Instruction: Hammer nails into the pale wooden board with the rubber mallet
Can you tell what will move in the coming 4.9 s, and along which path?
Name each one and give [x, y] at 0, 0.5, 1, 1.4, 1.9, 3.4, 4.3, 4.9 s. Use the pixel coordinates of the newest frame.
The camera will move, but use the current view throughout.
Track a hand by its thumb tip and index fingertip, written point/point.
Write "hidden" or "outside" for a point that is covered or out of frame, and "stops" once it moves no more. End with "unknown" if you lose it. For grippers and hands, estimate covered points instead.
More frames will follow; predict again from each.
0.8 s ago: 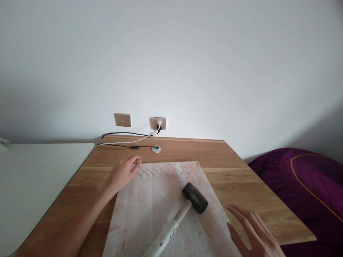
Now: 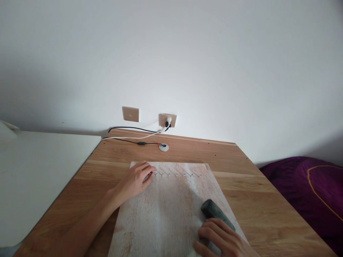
left hand: [152, 173]/[156, 173] [146, 175]/[151, 175] [147, 174]/[149, 177] [148, 173]/[148, 176] [149, 175]/[150, 176] [160, 185]/[156, 187] [157, 174]/[157, 177] [166, 182]/[159, 183]
right hand: [201, 251]/[194, 245] [205, 177]/[209, 182] [199, 172]/[202, 178] [202, 173]/[202, 176] [192, 177]/[193, 182] [193, 173]/[195, 178] [185, 191]/[184, 193] [182, 173]/[189, 179]

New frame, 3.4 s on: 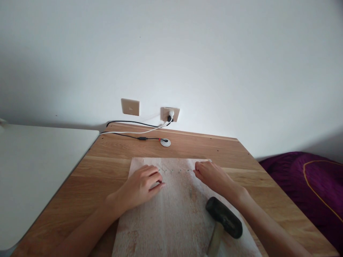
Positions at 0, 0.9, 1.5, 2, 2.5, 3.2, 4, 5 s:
left hand: [164, 182]/[159, 184] [160, 170]/[160, 173] [170, 179]/[162, 180] [164, 171]/[167, 172] [165, 170]/[165, 173] [174, 180]/[167, 183] [172, 170]/[173, 172] [175, 182]/[168, 187]
right hand: [196, 169]/[199, 174] [190, 188]/[189, 190] [186, 169]/[192, 175] [190, 169]/[190, 173] [189, 179]/[188, 183] [180, 168]/[184, 173] [186, 172]/[184, 175] [224, 199]/[217, 198]

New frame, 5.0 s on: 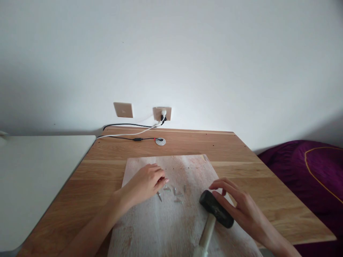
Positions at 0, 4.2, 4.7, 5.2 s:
pale wooden board: [170, 204] [149, 196] [174, 196] [176, 197]
right hand: [214, 192]/[208, 192] [209, 245]/[202, 234] [244, 236]/[236, 226] [222, 225]/[207, 222]

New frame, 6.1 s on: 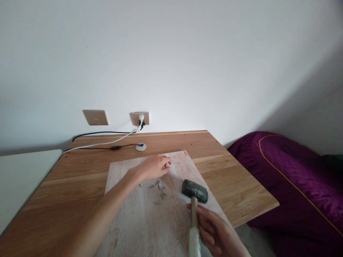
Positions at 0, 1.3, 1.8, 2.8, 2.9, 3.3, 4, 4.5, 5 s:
rubber mallet with pale handle: [195, 208] [207, 191] [198, 195] [197, 194] [197, 194] [197, 194] [194, 197] stops
small steel nail: hidden hidden hidden hidden hidden hidden [172, 160] [178, 155] [178, 156]
left hand: [170, 167]/[171, 167] [162, 163]/[163, 160] [162, 165]/[164, 162] [164, 190]/[164, 185] [165, 190]/[165, 189] [164, 190]/[166, 191] [174, 165]/[176, 165] [181, 159]/[182, 160] [180, 159]/[181, 160]
right hand: [198, 206]/[195, 215] [198, 188]/[204, 197] [190, 193]/[194, 199] [184, 191]/[189, 198] stops

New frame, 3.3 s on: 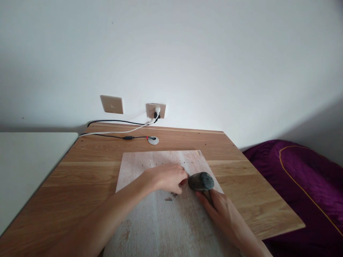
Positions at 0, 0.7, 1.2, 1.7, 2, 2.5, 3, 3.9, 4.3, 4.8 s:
small steel nail: hidden [187, 158] [193, 154] [192, 155] [192, 155] hidden hidden [193, 154] [193, 155] [191, 157]
left hand: [177, 189]/[179, 190] [188, 164]/[191, 164] [195, 159]/[197, 160] [194, 159]/[195, 159] [193, 158]/[195, 159] [192, 157]/[194, 158] [190, 150]/[192, 152] [195, 159]/[197, 159] [193, 160]/[195, 161] [194, 162]/[195, 162]

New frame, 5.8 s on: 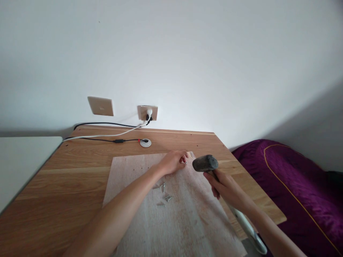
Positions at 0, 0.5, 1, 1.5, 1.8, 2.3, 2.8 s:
rubber mallet with pale handle: [217, 180] [210, 175] [208, 175] [211, 174] stops
right hand: [204, 173]/[209, 182] [197, 168]/[200, 173] [196, 168]/[199, 174] [199, 167]/[202, 174] [199, 168]/[202, 175] [199, 167]/[203, 174] [199, 166]/[200, 171]

